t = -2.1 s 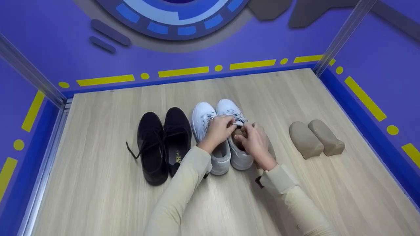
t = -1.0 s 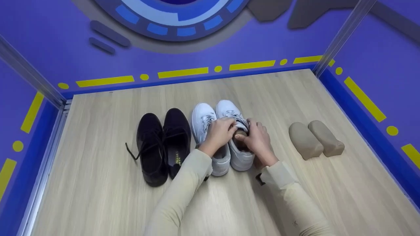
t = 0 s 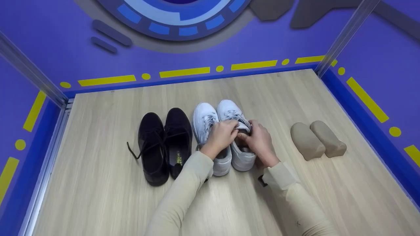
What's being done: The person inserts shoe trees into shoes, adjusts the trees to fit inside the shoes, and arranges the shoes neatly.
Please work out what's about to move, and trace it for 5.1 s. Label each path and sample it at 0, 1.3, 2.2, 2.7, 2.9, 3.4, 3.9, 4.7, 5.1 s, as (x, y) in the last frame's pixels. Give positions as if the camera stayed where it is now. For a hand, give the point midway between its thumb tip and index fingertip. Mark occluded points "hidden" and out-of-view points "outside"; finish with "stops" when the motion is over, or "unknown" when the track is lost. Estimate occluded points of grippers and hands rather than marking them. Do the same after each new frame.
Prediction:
left hand: (239, 131) (240, 132) (224, 137) (221, 138) (221, 137) stops
right hand: (245, 131) (251, 129) (255, 138) (260, 142) (262, 144) (261, 150) (261, 154) (263, 156) (266, 154)

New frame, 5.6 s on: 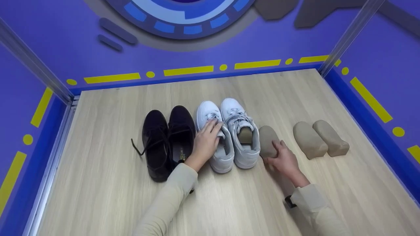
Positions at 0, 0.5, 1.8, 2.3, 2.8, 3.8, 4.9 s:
tan foam shoe tree: (268, 142) (268, 143) (268, 142) (269, 140) (271, 137) (271, 129) (269, 127)
right hand: (272, 152) (270, 151) (270, 152) (272, 150) (274, 147) (276, 141) (273, 140)

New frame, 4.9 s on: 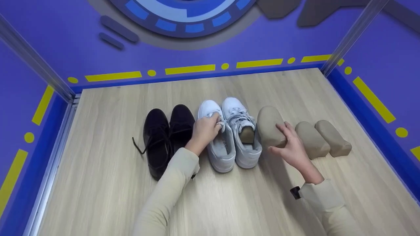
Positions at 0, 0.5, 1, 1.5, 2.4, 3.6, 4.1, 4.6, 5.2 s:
tan foam shoe tree: (271, 127) (270, 128) (268, 128) (267, 129) hidden (248, 141) (242, 148) (238, 149) (232, 148)

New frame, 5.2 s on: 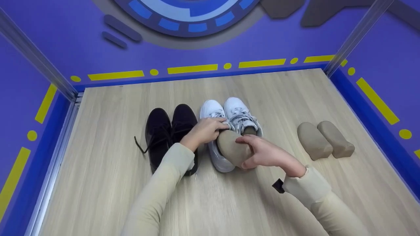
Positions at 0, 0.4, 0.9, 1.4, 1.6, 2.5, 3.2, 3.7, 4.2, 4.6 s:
tan foam shoe tree: (234, 148) (231, 147) (228, 145) (226, 145) (227, 143) stops
right hand: (242, 154) (239, 153) (236, 152) (232, 149) (229, 145) (226, 141) (229, 143) (229, 144) (227, 142) (226, 142)

